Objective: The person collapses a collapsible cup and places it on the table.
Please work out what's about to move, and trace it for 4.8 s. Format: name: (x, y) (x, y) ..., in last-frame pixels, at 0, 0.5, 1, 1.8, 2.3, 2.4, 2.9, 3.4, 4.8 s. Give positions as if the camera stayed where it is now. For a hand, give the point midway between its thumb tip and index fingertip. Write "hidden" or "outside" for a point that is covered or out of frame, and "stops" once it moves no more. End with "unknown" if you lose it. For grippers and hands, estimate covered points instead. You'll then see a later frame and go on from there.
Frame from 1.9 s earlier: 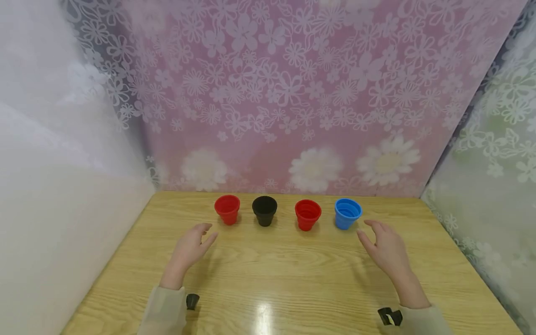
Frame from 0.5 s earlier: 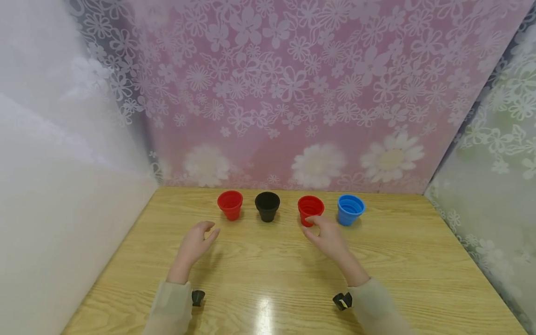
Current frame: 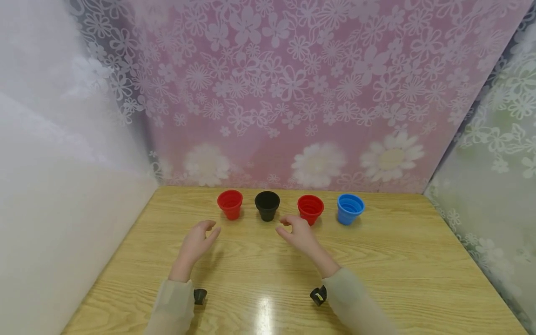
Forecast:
red collapsible cup: (230, 204) (230, 204) (230, 204) (230, 204) (230, 204) (229, 204) (229, 208) (248, 213) (291, 227)
left hand: (224, 225) (222, 214) (223, 206) (225, 203) (227, 203) (226, 203) (226, 208) (243, 214) (284, 221)
right hand: (283, 224) (263, 219) (254, 210) (245, 204) (243, 205) (243, 205) (245, 209) (266, 216) (309, 221)

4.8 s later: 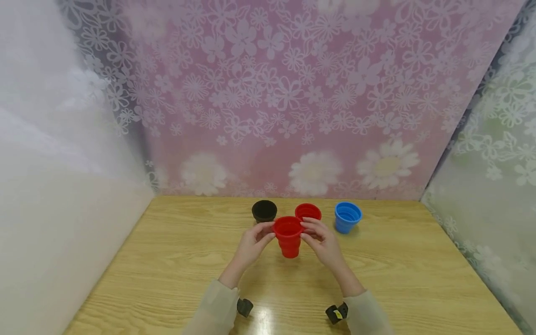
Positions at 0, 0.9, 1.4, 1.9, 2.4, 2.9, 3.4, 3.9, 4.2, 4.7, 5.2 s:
red collapsible cup: (288, 235) (285, 247) (284, 247) (283, 243) (285, 248) (281, 250) (283, 248) (285, 249) (286, 248) (287, 240) (288, 240)
right hand: (306, 229) (305, 231) (303, 233) (301, 232) (297, 232) (295, 236) (296, 235) (297, 239) (298, 238) (301, 232) (303, 231)

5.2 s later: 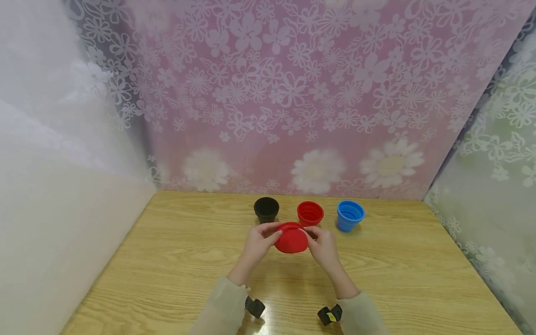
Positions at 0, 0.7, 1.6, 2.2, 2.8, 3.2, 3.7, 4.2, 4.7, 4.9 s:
red collapsible cup: (291, 238) (284, 236) (290, 234) (290, 234) (291, 233) (288, 228) (287, 225) (286, 224) (288, 228) (290, 228)

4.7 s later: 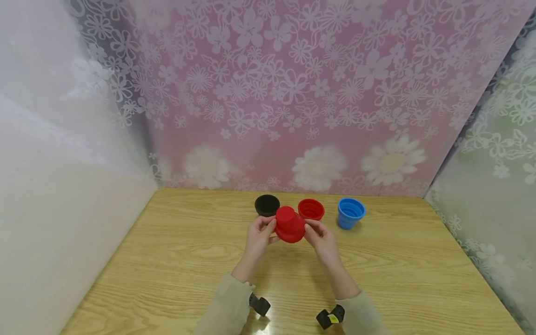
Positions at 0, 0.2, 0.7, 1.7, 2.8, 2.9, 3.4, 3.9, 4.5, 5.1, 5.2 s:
red collapsible cup: (289, 225) (291, 226) (290, 226) (289, 226) (290, 241) (290, 241) (291, 242) (291, 245) stops
left hand: (283, 220) (283, 223) (284, 220) (282, 222) (287, 228) (287, 229) (291, 227) (292, 228) stops
right hand: (310, 222) (313, 221) (311, 221) (308, 223) (303, 227) (303, 228) (303, 226) (301, 228) stops

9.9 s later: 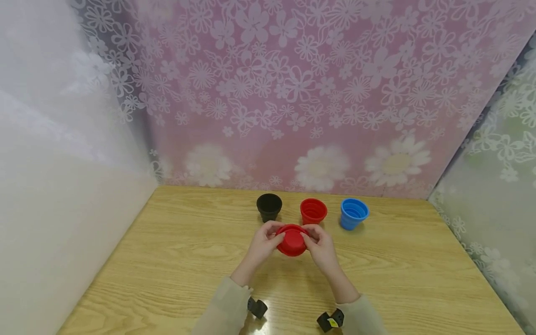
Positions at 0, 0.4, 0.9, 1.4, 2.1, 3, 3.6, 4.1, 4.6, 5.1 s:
red collapsible cup: (291, 240) (289, 239) (292, 238) (291, 235) (288, 232) (293, 234) (287, 227) (292, 234) (291, 238) (290, 240)
right hand: (305, 231) (305, 232) (307, 231) (305, 229) (304, 228) (308, 220) (305, 224) (305, 223) (302, 226) (301, 229)

